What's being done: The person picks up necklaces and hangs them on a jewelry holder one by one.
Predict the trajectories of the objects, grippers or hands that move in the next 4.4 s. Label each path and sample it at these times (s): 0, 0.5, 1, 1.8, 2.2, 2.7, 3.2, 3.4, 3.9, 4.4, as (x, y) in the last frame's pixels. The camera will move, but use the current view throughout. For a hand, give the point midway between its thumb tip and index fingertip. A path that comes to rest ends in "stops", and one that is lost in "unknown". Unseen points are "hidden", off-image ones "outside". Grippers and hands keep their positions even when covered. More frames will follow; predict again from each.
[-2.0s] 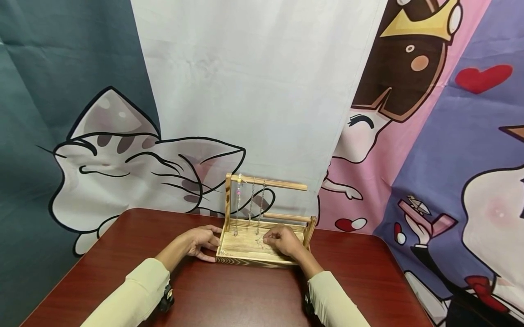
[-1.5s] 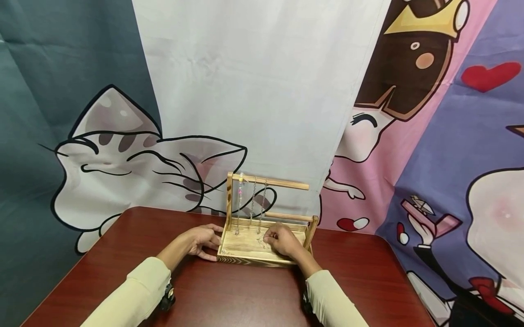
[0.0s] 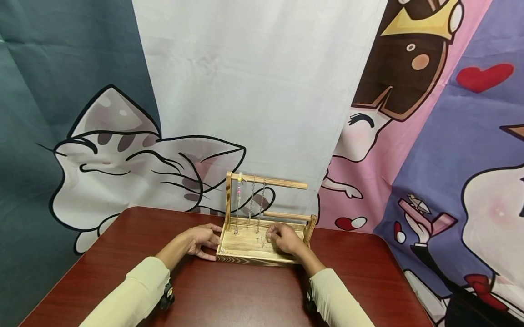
thin silver chain necklace: (265, 242) (266, 242) (265, 241) (267, 238) (267, 236) (269, 234) (274, 228) (276, 223) (281, 214) (288, 203)
right hand: (267, 237) (269, 238) (268, 234) (272, 225) (271, 223) (272, 216) (277, 204) (279, 199) (285, 190) (293, 178)

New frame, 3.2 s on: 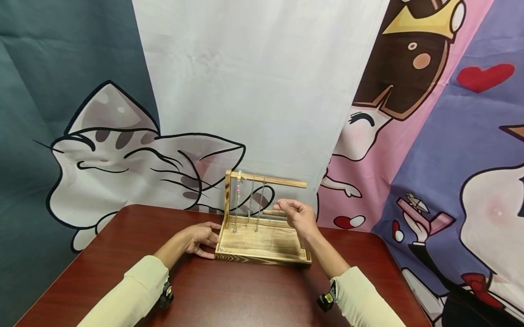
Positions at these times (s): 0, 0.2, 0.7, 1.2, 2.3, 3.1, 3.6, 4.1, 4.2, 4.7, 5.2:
thin silver chain necklace: (273, 226) (275, 221) (280, 213) (288, 202) (310, 175) (311, 184) (304, 189) (294, 193) (292, 193) (282, 194) (275, 197)
right hand: (277, 203) (279, 198) (285, 189) (293, 177) (319, 149) (320, 158) (310, 164) (299, 167) (297, 167) (287, 169) (278, 175)

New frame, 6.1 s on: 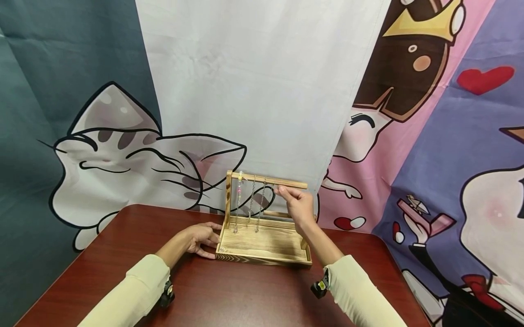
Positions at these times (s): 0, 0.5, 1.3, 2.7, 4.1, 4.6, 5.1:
right hand: (278, 188) (274, 196) (256, 213) (230, 257) (233, 260) (256, 255) (264, 254)

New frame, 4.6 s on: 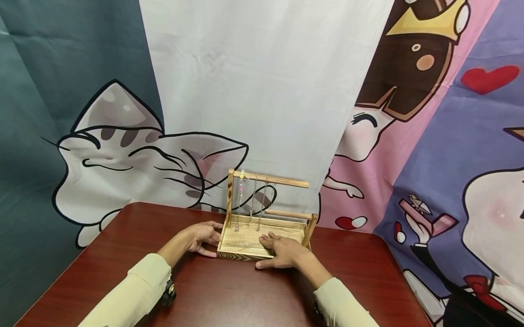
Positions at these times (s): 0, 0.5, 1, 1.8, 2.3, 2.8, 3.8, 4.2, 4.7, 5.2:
thin necklace with white pendant: (252, 245) (257, 245) (257, 244) (255, 245) (255, 245) (256, 244) (258, 244) (260, 244) (263, 243) (265, 242)
right hand: (257, 254) (265, 253) (267, 245) (260, 244) (260, 243) (262, 245) (264, 237) (265, 238) (272, 241) (270, 241)

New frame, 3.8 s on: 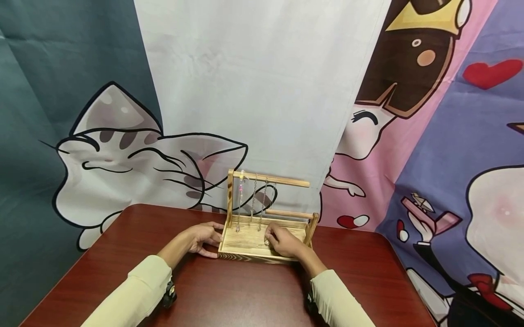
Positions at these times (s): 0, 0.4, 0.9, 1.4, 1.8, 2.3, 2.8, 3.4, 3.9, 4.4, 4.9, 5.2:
thin necklace with white pendant: (260, 244) (261, 244) (264, 243) (266, 242) (268, 240) (268, 239) (270, 235) (272, 228) (280, 218) (285, 208) (295, 197) (302, 192)
right hand: (266, 237) (266, 238) (273, 241) (271, 241) (268, 236) (265, 235) (266, 229) (270, 218) (279, 205) (284, 195) (295, 183) (302, 178)

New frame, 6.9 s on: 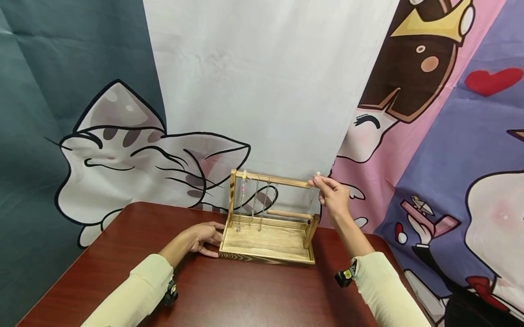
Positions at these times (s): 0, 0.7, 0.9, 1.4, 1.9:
thin necklace with white pendant: (313, 193) (301, 191) (295, 192) (289, 195) (290, 201)
right hand: (313, 178) (301, 176) (295, 177) (289, 183) (288, 192)

